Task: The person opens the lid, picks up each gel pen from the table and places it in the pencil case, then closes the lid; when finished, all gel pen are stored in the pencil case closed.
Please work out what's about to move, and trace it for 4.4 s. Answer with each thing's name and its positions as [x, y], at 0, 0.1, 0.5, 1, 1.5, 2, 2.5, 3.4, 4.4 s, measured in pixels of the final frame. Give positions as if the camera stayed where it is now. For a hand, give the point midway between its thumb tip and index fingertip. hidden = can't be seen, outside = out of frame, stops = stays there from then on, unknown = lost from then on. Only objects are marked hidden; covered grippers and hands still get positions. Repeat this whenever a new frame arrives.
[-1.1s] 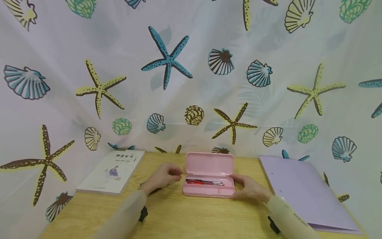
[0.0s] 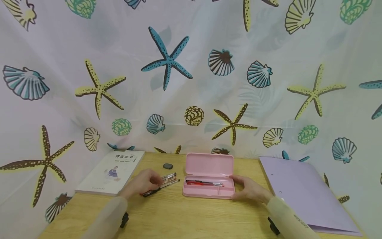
black gel pen: [161, 188] [161, 188] [161, 187] [162, 188] [166, 181] [174, 175] [183, 171] [198, 172] [206, 179]
left hand: [154, 178] [154, 179] [154, 181] [155, 183] [159, 176] [165, 170] [170, 167] [180, 165] [189, 170]

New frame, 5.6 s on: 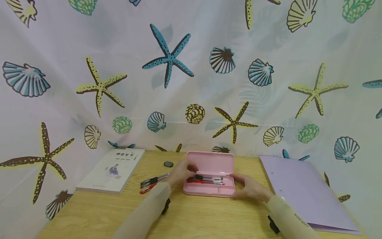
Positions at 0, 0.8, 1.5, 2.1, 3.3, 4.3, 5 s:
red gel pen: [155, 186] [155, 186] [155, 186] [158, 184] [170, 176] [193, 171] [205, 176]
left hand: [187, 166] [174, 167] [157, 172] [153, 178] [164, 170] [180, 166] [189, 168]

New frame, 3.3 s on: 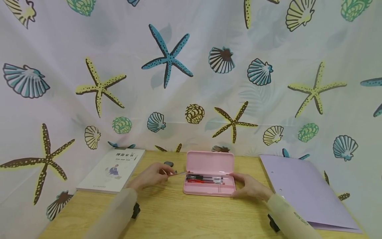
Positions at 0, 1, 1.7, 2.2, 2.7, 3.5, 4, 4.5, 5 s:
red gel pen: [170, 176] [193, 170] [205, 175] stops
left hand: [164, 170] [180, 165] [189, 167] [191, 167] [191, 169] [192, 167] [187, 167] [174, 168] [161, 169]

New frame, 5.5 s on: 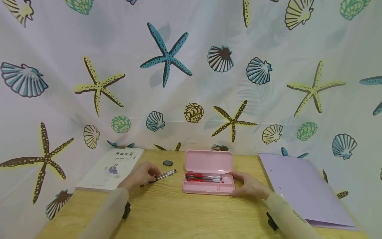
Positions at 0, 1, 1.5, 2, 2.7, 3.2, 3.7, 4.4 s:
black gel pen: [158, 179] [164, 181] [172, 173] [184, 170] [197, 171] [204, 175] stops
left hand: [152, 171] [154, 175] [162, 168] [172, 165] [184, 166] [188, 169] [192, 171] [193, 172]

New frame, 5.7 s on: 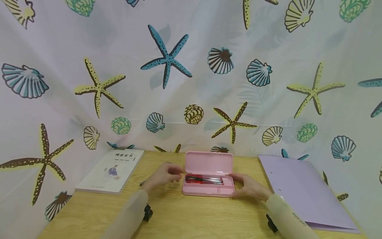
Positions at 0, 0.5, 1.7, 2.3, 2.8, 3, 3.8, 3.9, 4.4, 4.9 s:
black gel pen: [159, 178] [159, 178] [159, 178] [167, 168] [182, 165] [192, 170] [205, 179] stops
left hand: [174, 168] [159, 170] [150, 173] [156, 166] [169, 164] [176, 168] [187, 172] [188, 172] [191, 174] [191, 168]

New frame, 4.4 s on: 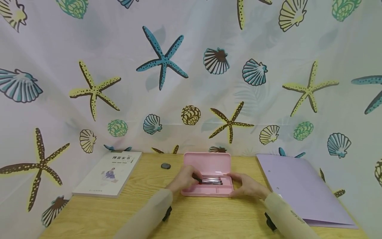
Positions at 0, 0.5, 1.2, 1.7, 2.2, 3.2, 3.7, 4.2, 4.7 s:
pink pencil case: [207, 175] [207, 175] [207, 175] [207, 175] [207, 178] [207, 185] stops
left hand: [189, 175] [189, 169] [177, 154] [176, 150] [184, 154] [193, 177] [194, 181] stops

